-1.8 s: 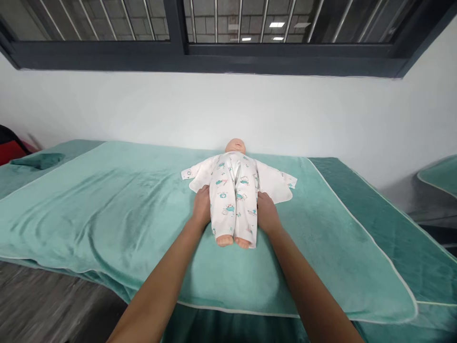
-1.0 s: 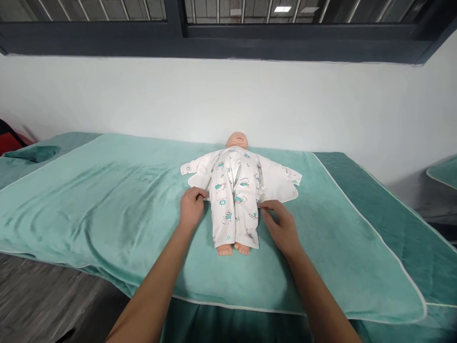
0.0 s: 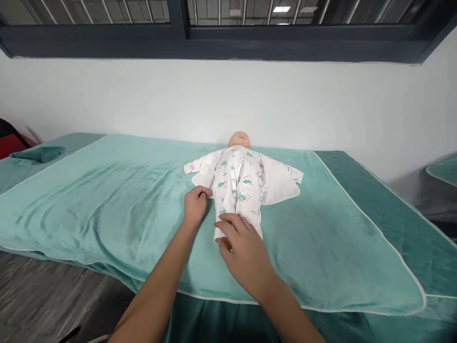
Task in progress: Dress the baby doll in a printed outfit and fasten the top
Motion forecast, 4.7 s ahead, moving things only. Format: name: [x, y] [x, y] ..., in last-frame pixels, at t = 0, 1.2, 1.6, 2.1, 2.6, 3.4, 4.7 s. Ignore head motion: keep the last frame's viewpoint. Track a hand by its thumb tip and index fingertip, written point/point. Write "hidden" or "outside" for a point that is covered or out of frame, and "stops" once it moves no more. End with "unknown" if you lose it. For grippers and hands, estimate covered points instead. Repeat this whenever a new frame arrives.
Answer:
left hand: [203, 195]/[210, 195] [217, 191]/[214, 199] [208, 187]/[208, 195] [210, 187]/[209, 197] [210, 188]/[208, 197] [211, 187]/[209, 197] [219, 199]/[223, 198]
right hand: [225, 236]/[215, 228] [240, 237]/[227, 230] [241, 240]/[234, 240] [254, 245]/[250, 231] [267, 240]/[266, 243] [261, 237]/[259, 237] [267, 202]/[259, 199]

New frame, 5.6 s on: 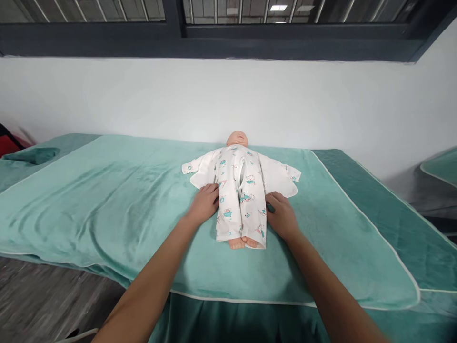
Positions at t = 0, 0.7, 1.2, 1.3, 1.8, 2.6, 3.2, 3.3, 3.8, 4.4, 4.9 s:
left hand: [217, 197]/[223, 194] [209, 194]/[216, 191] [203, 187]/[209, 184] [203, 186]/[209, 185] [203, 187]/[209, 185] [203, 187]/[209, 185] [195, 186]/[199, 182] [192, 184]/[191, 180] [197, 180]/[196, 184] [244, 185]/[249, 185] [223, 159]/[227, 167]
right hand: [265, 205]/[261, 205] [271, 200]/[268, 201] [279, 169]/[282, 171] [271, 163]/[273, 164] [264, 193]/[262, 188] [244, 182]/[245, 182] [239, 179]/[242, 187] [243, 175]/[244, 181] [239, 148]/[239, 145] [241, 147]/[239, 141] [240, 148]/[236, 147]

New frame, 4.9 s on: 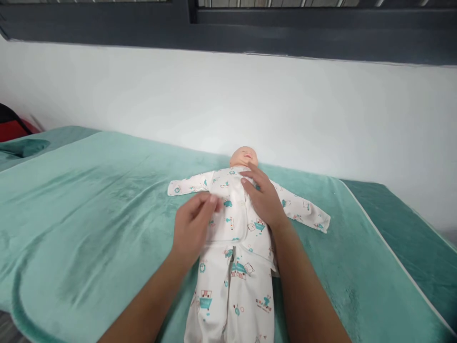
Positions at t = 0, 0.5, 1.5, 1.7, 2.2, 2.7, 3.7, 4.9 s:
left hand: [216, 196]/[220, 208] [243, 169]/[243, 170] [246, 165]/[248, 168] [248, 165]/[249, 167] [243, 166]/[246, 169] [243, 168]/[244, 171] [243, 169]/[243, 173] [241, 176]/[239, 177]
right hand: [246, 178]/[241, 174] [248, 175]/[255, 179] [249, 168]/[249, 168] [250, 168]/[251, 167] [249, 170]/[247, 171] [252, 172]/[247, 171] [250, 173]/[246, 169] [246, 177]/[245, 173]

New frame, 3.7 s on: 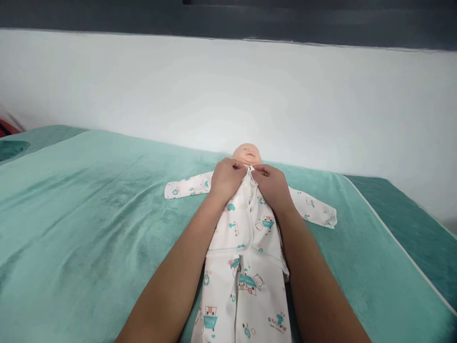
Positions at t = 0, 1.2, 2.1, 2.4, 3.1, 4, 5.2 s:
left hand: [245, 169]/[245, 173] [244, 176]/[242, 177] [244, 174]/[251, 168] [249, 169]/[250, 171] [240, 168]/[249, 166] [240, 181]/[246, 184] [246, 183]/[246, 192]
right hand: [253, 172]/[248, 168] [249, 177]/[249, 173] [252, 177]/[252, 175] [255, 175]/[252, 173] [259, 174]/[248, 172] [246, 198]/[255, 198] [255, 191]/[253, 185]

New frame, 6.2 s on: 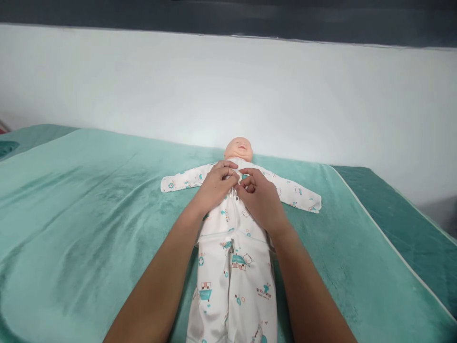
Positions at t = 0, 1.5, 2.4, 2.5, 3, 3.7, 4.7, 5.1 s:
left hand: [237, 176]/[238, 185] [237, 198]/[234, 199] [238, 194]/[237, 196] [237, 195]/[238, 196] [238, 198]/[237, 199] [230, 202]/[236, 198] [229, 202]/[234, 196] [234, 198]/[233, 205]
right hand: [239, 186]/[238, 173] [243, 200]/[245, 205] [244, 193]/[245, 202] [244, 192]/[246, 201] [245, 188]/[249, 198] [246, 187]/[251, 196] [242, 190]/[249, 199] [242, 189]/[250, 199]

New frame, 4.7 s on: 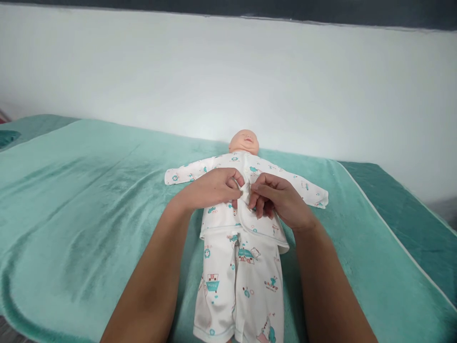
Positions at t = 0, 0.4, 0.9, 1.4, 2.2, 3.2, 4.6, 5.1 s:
left hand: [236, 195]/[242, 189] [242, 192]/[240, 199] [246, 192]/[241, 200] [244, 193]/[241, 196] [246, 195]/[241, 200] [236, 196]/[236, 203] [240, 191]/[237, 201] [240, 201]/[234, 210]
right hand: [250, 183]/[258, 193] [250, 183]/[258, 193] [250, 183]/[258, 193] [250, 183]/[258, 193] [251, 182]/[258, 192] [250, 183]/[258, 193] [245, 193]/[250, 191] [247, 191]/[248, 189]

